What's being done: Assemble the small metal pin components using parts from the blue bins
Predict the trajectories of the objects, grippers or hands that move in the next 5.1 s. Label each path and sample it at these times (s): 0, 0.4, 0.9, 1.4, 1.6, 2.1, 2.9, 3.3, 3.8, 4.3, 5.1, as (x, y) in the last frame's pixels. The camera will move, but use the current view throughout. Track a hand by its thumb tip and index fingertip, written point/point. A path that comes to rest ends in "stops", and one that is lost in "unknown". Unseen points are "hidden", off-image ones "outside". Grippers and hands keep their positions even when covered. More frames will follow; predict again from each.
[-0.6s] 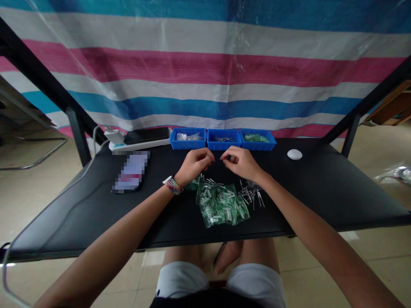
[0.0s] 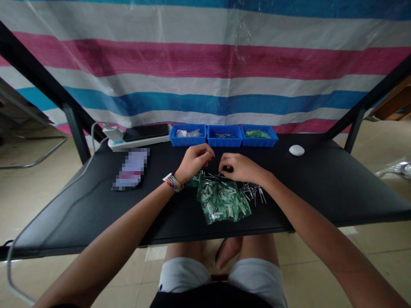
thin silver metal pin: (220, 174) (222, 167) (220, 157) (223, 156) (222, 154) (220, 152) (220, 149) hidden hidden hidden hidden
thin silver metal pin: hidden hidden hidden hidden hidden hidden hidden hidden (207, 174) (213, 163) (220, 150)
right hand: (225, 172)/(221, 175) (231, 166)/(230, 166) (227, 160)/(228, 158) (224, 149)/(230, 158) (223, 151)/(228, 157) (224, 151)/(227, 150) (226, 149)/(229, 151) (230, 144)/(226, 140) (212, 174)/(207, 175) (215, 168)/(215, 167) (225, 149)/(226, 152)

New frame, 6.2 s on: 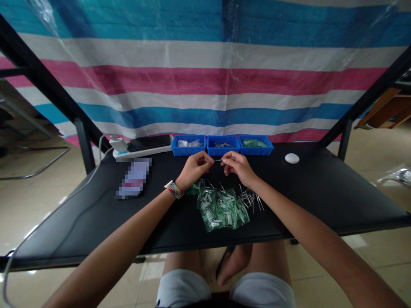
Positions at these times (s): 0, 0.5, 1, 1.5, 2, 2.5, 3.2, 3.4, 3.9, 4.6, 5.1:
thin silver metal pin: hidden hidden hidden (221, 184) (217, 165) (217, 161) stops
right hand: (222, 160)/(224, 160) (222, 163)/(225, 162) (230, 153)/(227, 150) (223, 187)/(225, 187) (217, 172)/(222, 169) (218, 165)/(223, 162) (223, 162)/(226, 159) (224, 162)/(226, 159) (222, 158)/(225, 163) stops

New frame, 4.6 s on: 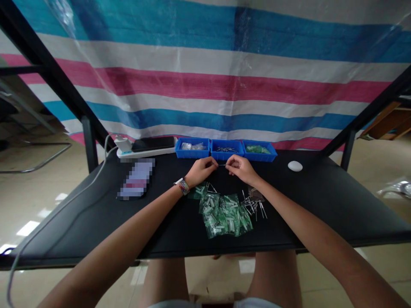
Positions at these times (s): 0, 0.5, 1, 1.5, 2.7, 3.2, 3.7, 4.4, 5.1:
thin silver metal pin: (222, 165) (222, 164) (222, 163) (223, 164) (235, 146) hidden hidden hidden hidden
thin silver metal pin: hidden hidden hidden hidden (214, 187) (213, 188) (222, 168) stops
right hand: (224, 167)/(228, 165) (225, 165)/(227, 168) (226, 165)/(228, 165) (226, 164)/(228, 166) (239, 148)/(241, 150) (214, 189)/(220, 189) (225, 172)/(227, 172) (227, 169)/(230, 165) (224, 169)/(228, 168)

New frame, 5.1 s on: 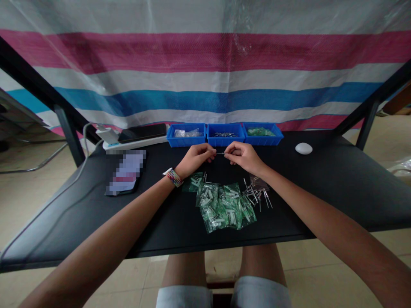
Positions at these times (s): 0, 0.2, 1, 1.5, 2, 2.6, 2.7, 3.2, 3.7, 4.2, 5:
thin silver metal pin: (220, 153) (220, 153) (252, 126) hidden hidden hidden hidden hidden hidden hidden hidden
thin silver metal pin: (211, 183) (211, 183) (211, 183) (211, 183) (210, 183) (225, 157) (219, 154) (221, 151) (219, 153) (220, 152) (231, 135)
right hand: (222, 157)/(226, 155) (223, 156)/(226, 153) (246, 126)/(249, 128) (231, 147)/(227, 148) (213, 181)/(214, 182) (225, 160)/(229, 157) (224, 157)/(228, 155) (223, 151)/(227, 152) (222, 154)/(227, 153) (224, 153)/(227, 150) (235, 136)/(240, 139)

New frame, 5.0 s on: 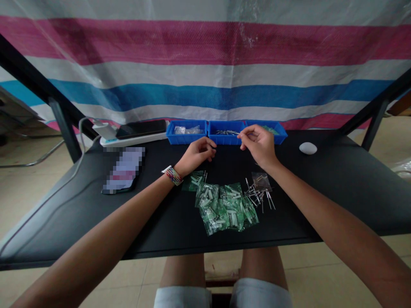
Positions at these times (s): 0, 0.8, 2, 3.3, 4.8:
thin silver metal pin: (206, 177) (205, 177) (222, 151) (222, 153) hidden
right hand: (238, 133)/(243, 137) (214, 175)/(207, 180) (225, 153)/(227, 150) (224, 156)/(229, 153) (219, 169)/(219, 171)

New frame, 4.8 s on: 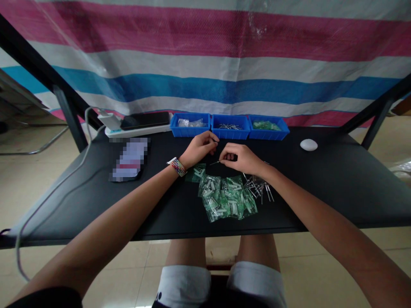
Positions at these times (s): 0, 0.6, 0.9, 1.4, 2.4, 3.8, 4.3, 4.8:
thin silver metal pin: (215, 163) (225, 145) (226, 143) (225, 144) (225, 145) (276, 107) hidden hidden
left hand: (219, 145)/(218, 142) (222, 145)/(220, 151) (221, 143)/(220, 147) (222, 143)/(220, 149) (222, 148)/(219, 145) (217, 145)/(219, 144) (212, 138)/(215, 138) (211, 138)/(215, 138)
right hand: (221, 162)/(222, 163) (228, 148)/(231, 146) (231, 141)/(230, 145) (228, 147)/(232, 145) (228, 148)/(231, 144) (266, 107)/(266, 105) (222, 151)/(215, 153) (206, 167)/(207, 167)

